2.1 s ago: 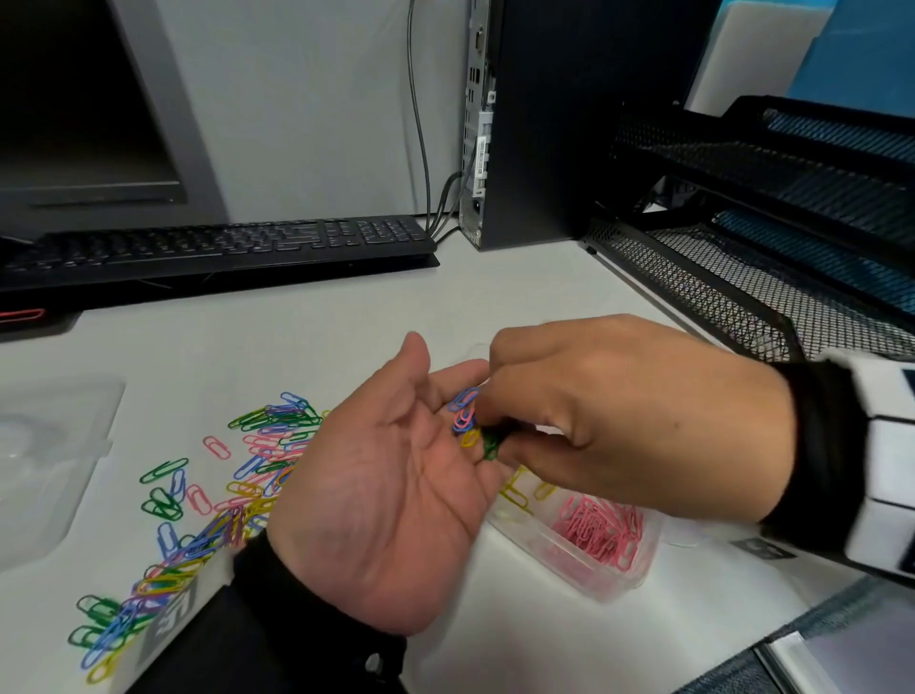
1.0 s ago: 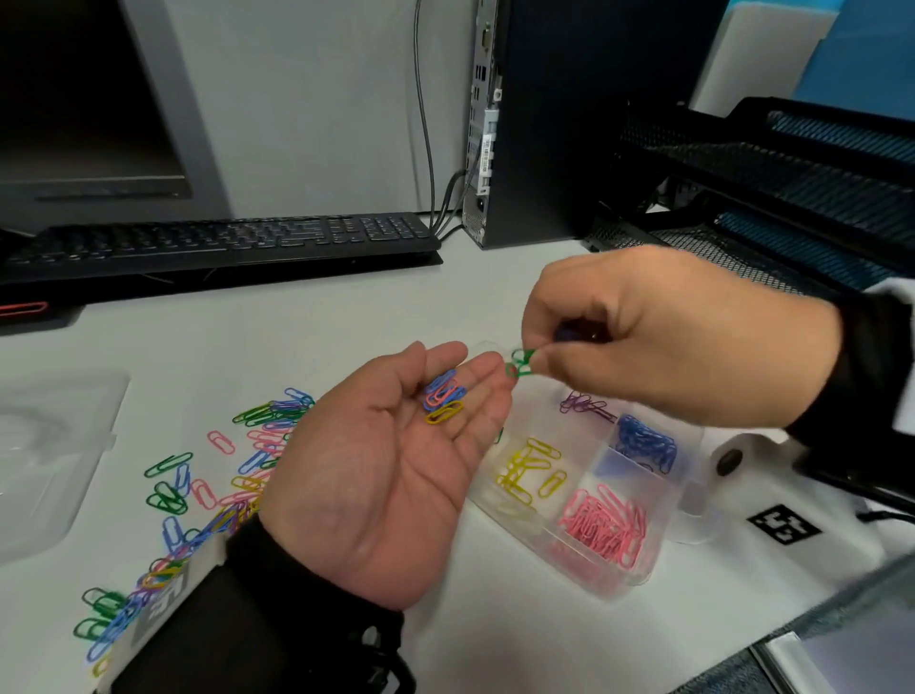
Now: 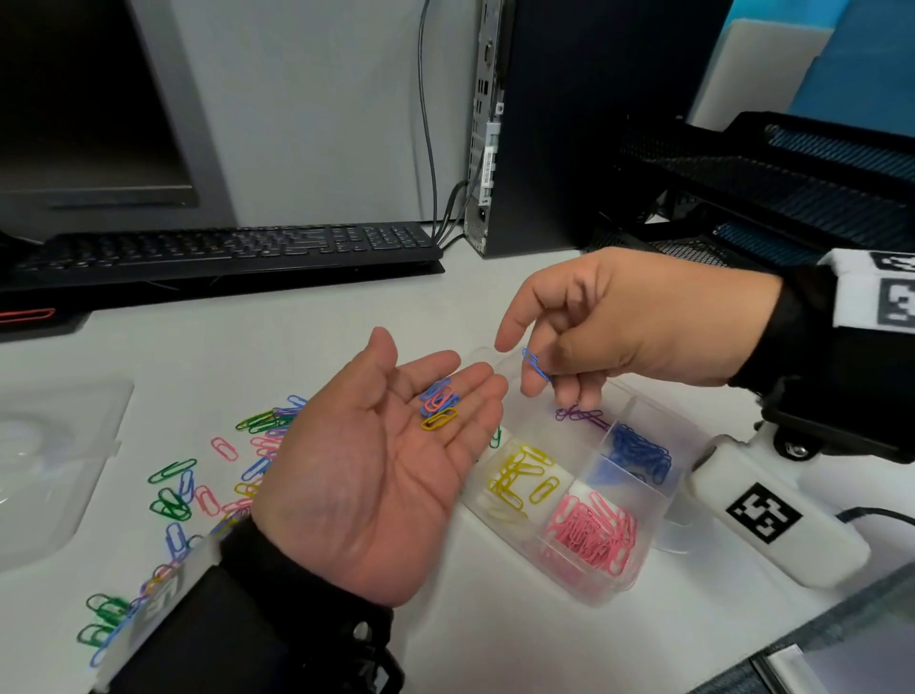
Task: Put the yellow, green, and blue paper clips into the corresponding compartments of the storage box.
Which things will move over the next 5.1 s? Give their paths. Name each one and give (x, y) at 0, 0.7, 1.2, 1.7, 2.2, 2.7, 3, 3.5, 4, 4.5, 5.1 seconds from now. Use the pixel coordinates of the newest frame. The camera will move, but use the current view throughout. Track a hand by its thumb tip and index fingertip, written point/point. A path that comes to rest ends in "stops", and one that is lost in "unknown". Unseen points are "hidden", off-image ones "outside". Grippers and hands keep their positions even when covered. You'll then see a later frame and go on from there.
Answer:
small bunch of mixed-color paper clips: (437, 403) (463, 412) (546, 431) (539, 437) (539, 444) (438, 394) (445, 398) (565, 429) (549, 401) hidden hidden
pink paper clip: (437, 398) (465, 410) (542, 426) (546, 424) (539, 423) (581, 381) hidden hidden hidden hidden hidden
left hand: (387, 327)/(465, 355) (421, 333)/(498, 364) (493, 327)/(596, 365) (481, 336)/(586, 377) (477, 338)/(581, 375) (376, 304)/(462, 337) (381, 304)/(471, 339) (574, 450)/(605, 367) (542, 418)/(571, 325) (519, 419)/(552, 359) (552, 378)/(578, 362)
right hand: (541, 368)/(507, 355) (632, 368)/(612, 373) (540, 425)/(534, 414) (561, 386)/(542, 392) (546, 416)/(545, 409) (585, 379)/(597, 381) (616, 422)/(593, 438) (584, 393)/(561, 382) (606, 365)/(611, 372) (661, 411)/(661, 423) (667, 392)/(657, 407)

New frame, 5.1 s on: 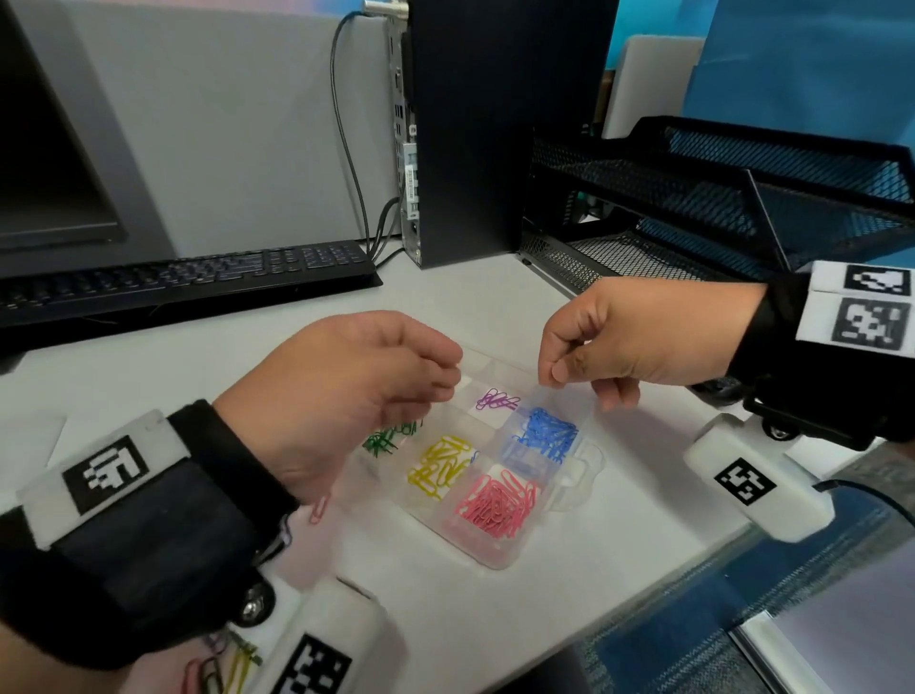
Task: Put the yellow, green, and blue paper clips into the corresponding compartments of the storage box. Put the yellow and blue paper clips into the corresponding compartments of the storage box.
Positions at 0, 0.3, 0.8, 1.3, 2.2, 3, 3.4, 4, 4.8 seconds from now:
bunch of yellow and blue paper clips: hidden hidden hidden hidden hidden hidden hidden (140, 538) (100, 437)
left hand: (437, 366)/(461, 349) (457, 435)/(502, 436) (461, 457)/(482, 466) (451, 452)/(451, 458) (337, 406)/(347, 386) (92, 633)/(164, 531) (123, 486)/(142, 477) outside/(9, 381) (62, 381)/(192, 380)
right hand: (559, 371)/(549, 385) (559, 413)/(539, 404) (555, 423)/(560, 417) (562, 423)/(554, 412) (521, 482)/(505, 467) (176, 665)/(174, 602) (128, 543)/(153, 506) (172, 518)/(139, 518) (112, 441)/(107, 431)

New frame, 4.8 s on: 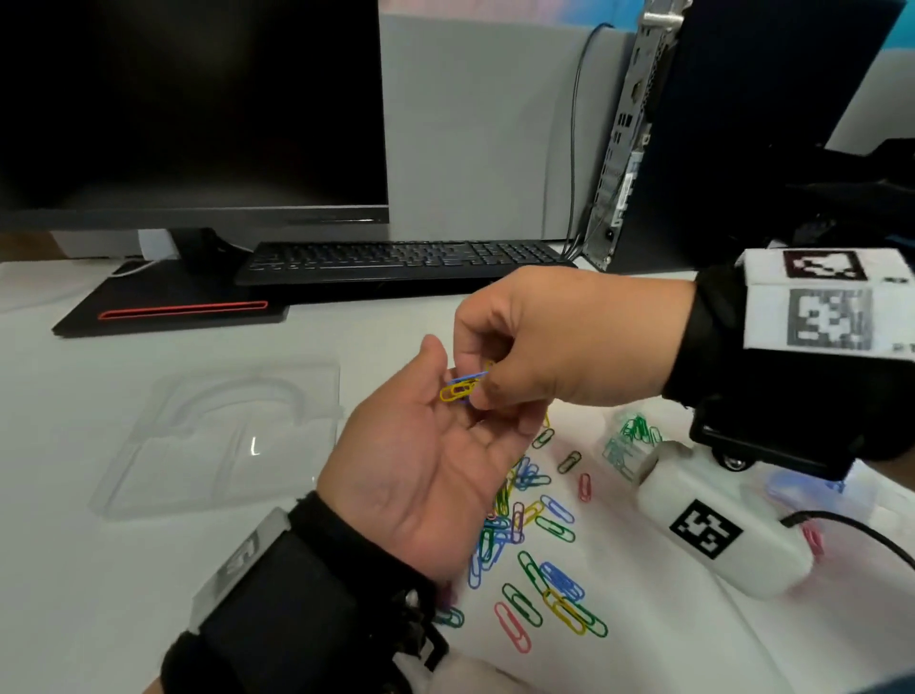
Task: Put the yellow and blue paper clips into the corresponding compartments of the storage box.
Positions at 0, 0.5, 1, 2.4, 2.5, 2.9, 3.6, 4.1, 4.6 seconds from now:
bunch of yellow and blue paper clips: (462, 388) (592, 394) (676, 382) (642, 373) (644, 376) (686, 394) (705, 422) (674, 422) (627, 401)
yellow paper clips: hidden hidden (698, 378) (726, 431) (730, 446) hidden hidden hidden hidden
yellow paper clip: hidden hidden hidden hidden hidden hidden (690, 397) (707, 362) hidden
left hand: (439, 336)/(515, 351) (555, 320)/(640, 334) (675, 330)/(724, 319) (611, 311)/(664, 331) (607, 311)/(663, 333) (685, 358)/(725, 353) (693, 359)/(700, 345) (632, 340)/(687, 363) (580, 321)/(643, 344)
right hand: (469, 393)/(470, 384) (609, 369)/(604, 354) (705, 386)/(688, 350) (736, 436)/(716, 425) (740, 434)/(716, 425) (711, 408)/(682, 387) (703, 399)/(699, 395) (719, 370)/(730, 368) (727, 396)/(702, 397)

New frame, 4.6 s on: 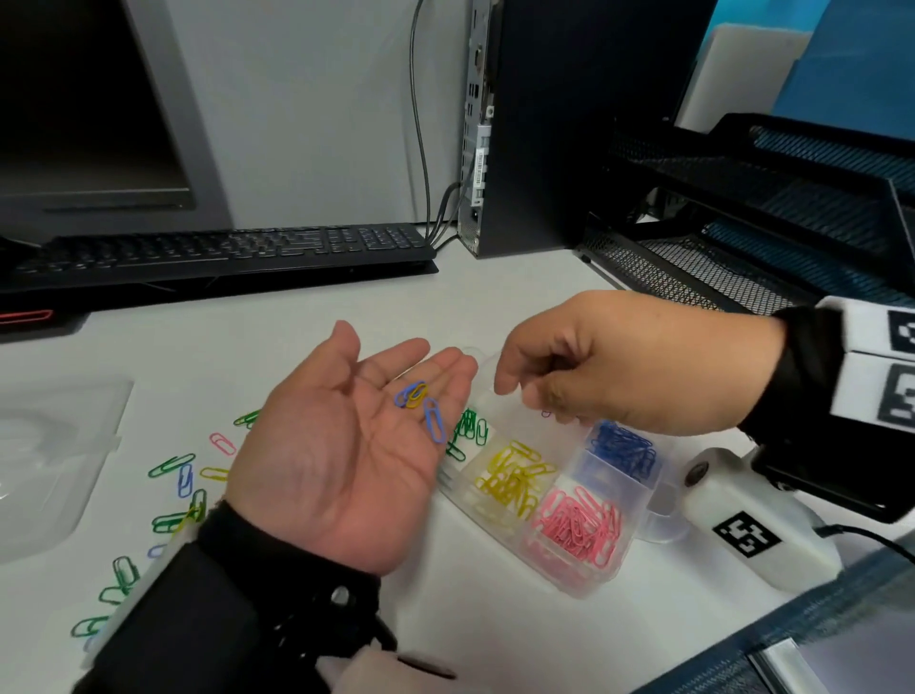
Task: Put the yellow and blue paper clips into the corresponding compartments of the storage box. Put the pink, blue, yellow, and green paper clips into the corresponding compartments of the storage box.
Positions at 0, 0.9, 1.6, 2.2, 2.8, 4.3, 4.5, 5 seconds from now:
bunch of yellow and blue paper clips: (420, 405) (449, 413) (478, 378) (490, 384) (504, 391) hidden hidden hidden
left hand: (358, 320)/(440, 340) (446, 395)/(470, 329) (482, 382)/(491, 307) (515, 404)/(533, 324) (513, 400)/(548, 334) (369, 329)/(403, 302) (242, 438)/(272, 411) (178, 574)/(225, 471)
right hand: (521, 391)/(498, 394) (441, 412)/(441, 393) (542, 366)/(519, 388) (537, 407)/(540, 406) (536, 375)/(540, 376) (606, 422)/(558, 404) (438, 557)/(378, 469) outside/(220, 691)

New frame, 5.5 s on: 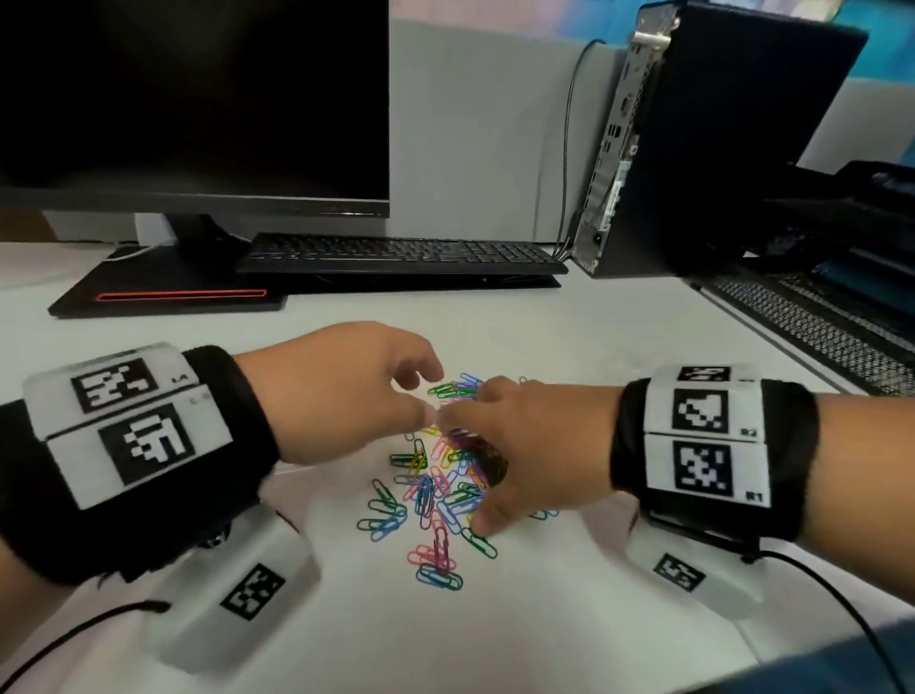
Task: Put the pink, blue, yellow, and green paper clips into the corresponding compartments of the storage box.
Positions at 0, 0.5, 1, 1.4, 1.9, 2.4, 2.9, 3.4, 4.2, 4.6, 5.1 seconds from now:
large bunch of mixed-color paper clips: hidden hidden (468, 425) (479, 363) (534, 379) (566, 382) (593, 394) (596, 394) (578, 406) (573, 414) (578, 415)
blue paper clip: hidden hidden hidden hidden hidden hidden hidden (617, 414) (633, 599) stops
pink paper clips: hidden hidden hidden hidden (515, 355) (552, 354) (582, 368) (585, 357) (570, 380) (559, 382) (560, 374)
left hand: (446, 405)/(455, 372) (456, 352)/(457, 328) (415, 349)/(428, 341) (436, 303)/(506, 323) (497, 314)/(575, 318) (528, 312)/(580, 332) (557, 331)/(621, 330) (547, 326)/(627, 334) (523, 323)/(606, 337) (519, 326)/(601, 337) (526, 329)/(614, 330)
right hand: (467, 533)/(449, 436) (474, 451)/(444, 434) (479, 408)/(458, 414) (464, 361)/(460, 351) (574, 304)/(541, 304) (616, 391)/(614, 360) (601, 364)/(597, 364) (595, 350)/(569, 335) (572, 377)/(561, 372) (563, 378)/(570, 378) (556, 375)/(557, 368)

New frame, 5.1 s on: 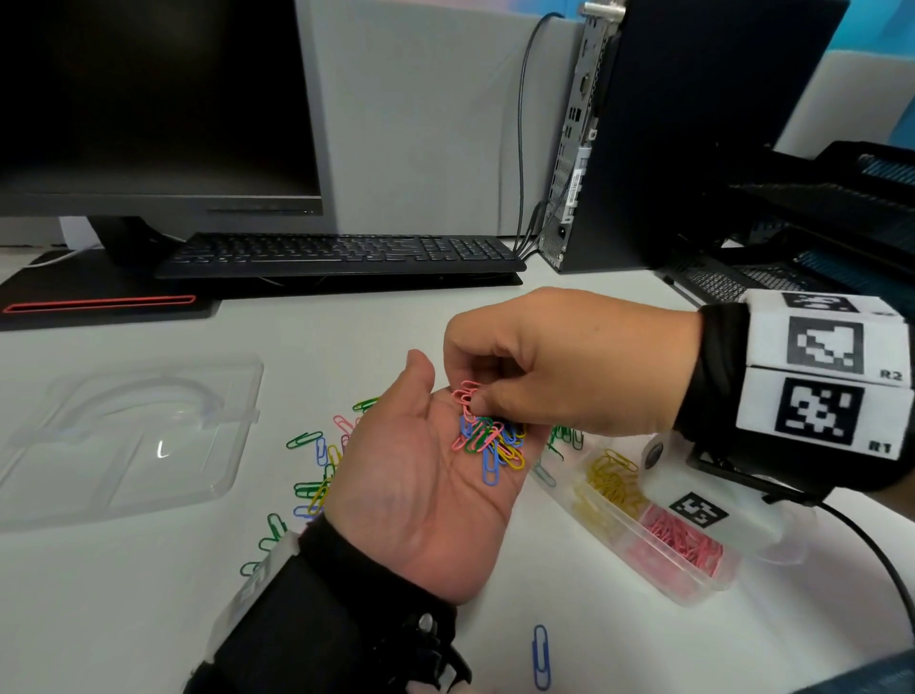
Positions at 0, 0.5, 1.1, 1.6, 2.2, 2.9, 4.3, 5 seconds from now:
large bunch of mixed-color paper clips: (490, 442) (487, 436) (477, 433) (509, 436) (582, 433) (587, 434) (593, 448) (582, 447)
pink paper clips: (467, 396) (465, 394) (668, 388) hidden hidden hidden hidden hidden
blue paper clips: hidden hidden hidden hidden hidden (602, 402) (564, 370) (569, 400)
left hand: (432, 345)/(534, 344) (416, 339)/(518, 343) (419, 342)/(512, 364) (458, 339)/(548, 371) (542, 336)/(616, 362) (532, 347)/(607, 366) (513, 352)/(626, 369) (496, 354)/(612, 372)
right hand: (464, 397)/(464, 390) (466, 392)/(482, 385) (659, 396)/(675, 396) (677, 480)/(678, 488) (604, 465)/(615, 401) (623, 376)/(618, 392) (565, 368)/(572, 370) (567, 391)/(569, 391)

